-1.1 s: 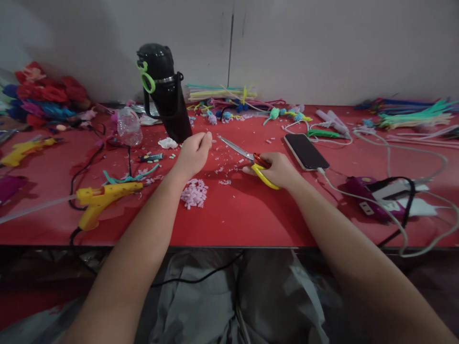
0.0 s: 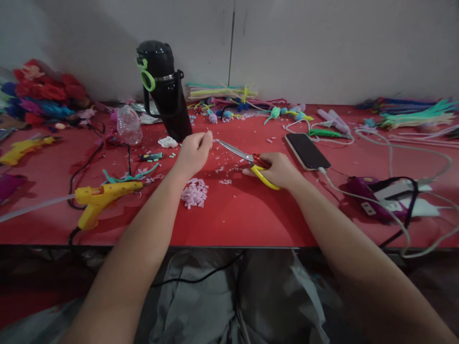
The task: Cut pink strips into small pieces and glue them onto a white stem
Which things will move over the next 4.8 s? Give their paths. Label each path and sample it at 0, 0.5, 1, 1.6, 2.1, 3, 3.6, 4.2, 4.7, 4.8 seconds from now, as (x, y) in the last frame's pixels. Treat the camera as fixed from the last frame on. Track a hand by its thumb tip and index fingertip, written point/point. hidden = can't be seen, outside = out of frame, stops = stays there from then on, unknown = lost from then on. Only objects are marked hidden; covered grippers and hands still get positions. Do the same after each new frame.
yellow and red handled scissors: (251, 159) (251, 159) (253, 157) (251, 159) (252, 157) (243, 159) (248, 165) (252, 153) (268, 137) (266, 139)
small pink pipe cleaner piece: (214, 140) (215, 140) (214, 140) (215, 141) (201, 174) hidden hidden hidden hidden hidden
small pink pipe cleaner piece: (270, 140) (270, 140) (270, 140) (270, 140) (270, 140) (270, 140) (269, 137) (265, 110) (244, 158) (244, 157)
left hand: (232, 130)/(223, 148) (232, 130)/(223, 148) (232, 129)/(223, 147) (233, 130)/(223, 147) (224, 167)/(211, 171) (281, 133)/(288, 130) (288, 136)/(289, 130) (286, 113)/(283, 109) (267, 151)/(260, 152) (267, 153)/(259, 152)
right hand: (261, 169)/(283, 167) (261, 169)/(284, 167) (262, 167)/(285, 166) (261, 169)/(285, 167) (263, 165)/(287, 165) (261, 163)/(272, 164) (262, 163)/(272, 162) (265, 159)/(278, 161) (267, 150)/(281, 151) (265, 152)/(280, 152)

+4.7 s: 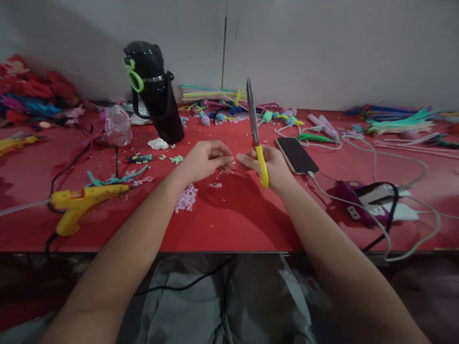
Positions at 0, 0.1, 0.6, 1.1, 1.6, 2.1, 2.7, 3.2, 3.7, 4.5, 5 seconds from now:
yellow and red handled scissors: (257, 141) (255, 144) (253, 145) (259, 142) (254, 145) (243, 162) stops
small pink pipe cleaner piece: (234, 161) (233, 161) (234, 163) (235, 162) (220, 148) (206, 142) stops
left hand: (256, 156)/(249, 156) (256, 157)/(249, 156) (255, 162)/(249, 159) (254, 164)/(251, 157) (239, 147)/(236, 154) (224, 140)/(221, 149) (222, 139)/(219, 150) (222, 139)/(216, 150) stops
right hand: (255, 154)/(271, 155) (253, 157)/(269, 157) (251, 160)/(267, 159) (254, 154)/(271, 156) (257, 156)/(274, 161) (252, 171)/(275, 170) stops

